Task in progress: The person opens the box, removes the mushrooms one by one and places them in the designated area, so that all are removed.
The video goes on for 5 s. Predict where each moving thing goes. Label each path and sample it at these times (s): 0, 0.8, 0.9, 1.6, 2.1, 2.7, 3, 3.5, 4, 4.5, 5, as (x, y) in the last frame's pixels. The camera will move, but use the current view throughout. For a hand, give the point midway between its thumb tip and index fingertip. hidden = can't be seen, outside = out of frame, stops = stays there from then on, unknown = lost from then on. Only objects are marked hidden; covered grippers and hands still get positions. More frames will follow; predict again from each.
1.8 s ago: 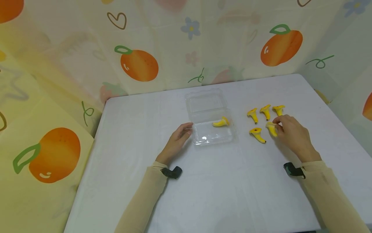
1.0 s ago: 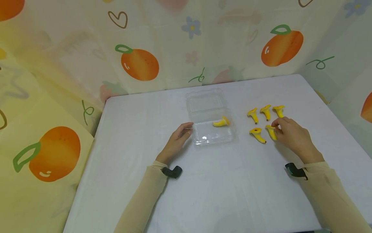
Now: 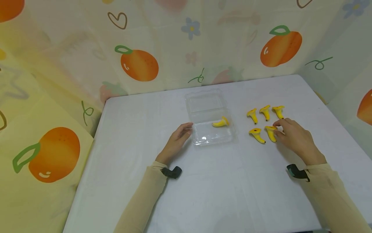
right hand: (270, 130) (271, 120) (270, 118) (263, 108) (258, 101) (247, 95) (244, 93) (237, 92) (233, 92) (228, 95) (224, 101)

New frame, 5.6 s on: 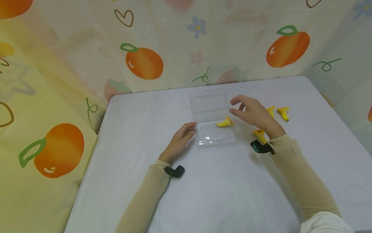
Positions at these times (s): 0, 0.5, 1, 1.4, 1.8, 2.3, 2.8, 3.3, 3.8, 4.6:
right hand: (227, 108) (224, 114) (222, 116) (221, 118) (221, 121) (221, 124) (222, 124) (222, 120) (222, 116) (221, 116)

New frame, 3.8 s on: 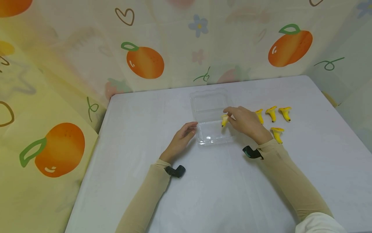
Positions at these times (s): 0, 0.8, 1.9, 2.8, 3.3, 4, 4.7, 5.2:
yellow chanterelle mushroom: (225, 120) (225, 120) (227, 117) (232, 113) (237, 110) (240, 109) (246, 109) (247, 108)
right hand: (223, 116) (222, 115) (224, 113) (229, 108) (234, 105) (238, 104) (244, 104) (245, 104)

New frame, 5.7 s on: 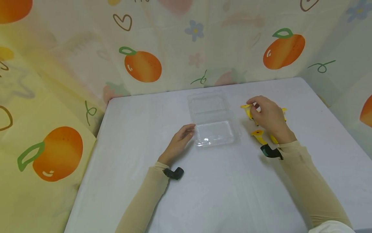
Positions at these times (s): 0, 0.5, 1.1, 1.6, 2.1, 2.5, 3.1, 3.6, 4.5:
yellow chanterelle mushroom: (248, 111) (253, 110) (259, 111) (265, 113) (269, 114) (273, 114) (278, 116) (280, 117) (284, 123)
right hand: (246, 106) (252, 105) (258, 106) (264, 108) (268, 110) (272, 109) (277, 111) (280, 112) (284, 118)

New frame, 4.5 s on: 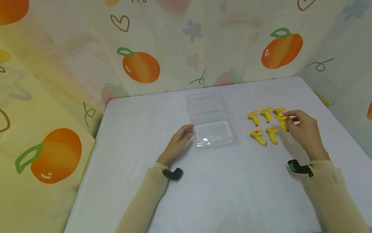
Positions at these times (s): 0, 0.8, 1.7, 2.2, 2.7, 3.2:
yellow chanterelle mushroom: (282, 122) (286, 127) (289, 128) stops
right hand: (282, 117) (286, 121) (288, 124) stops

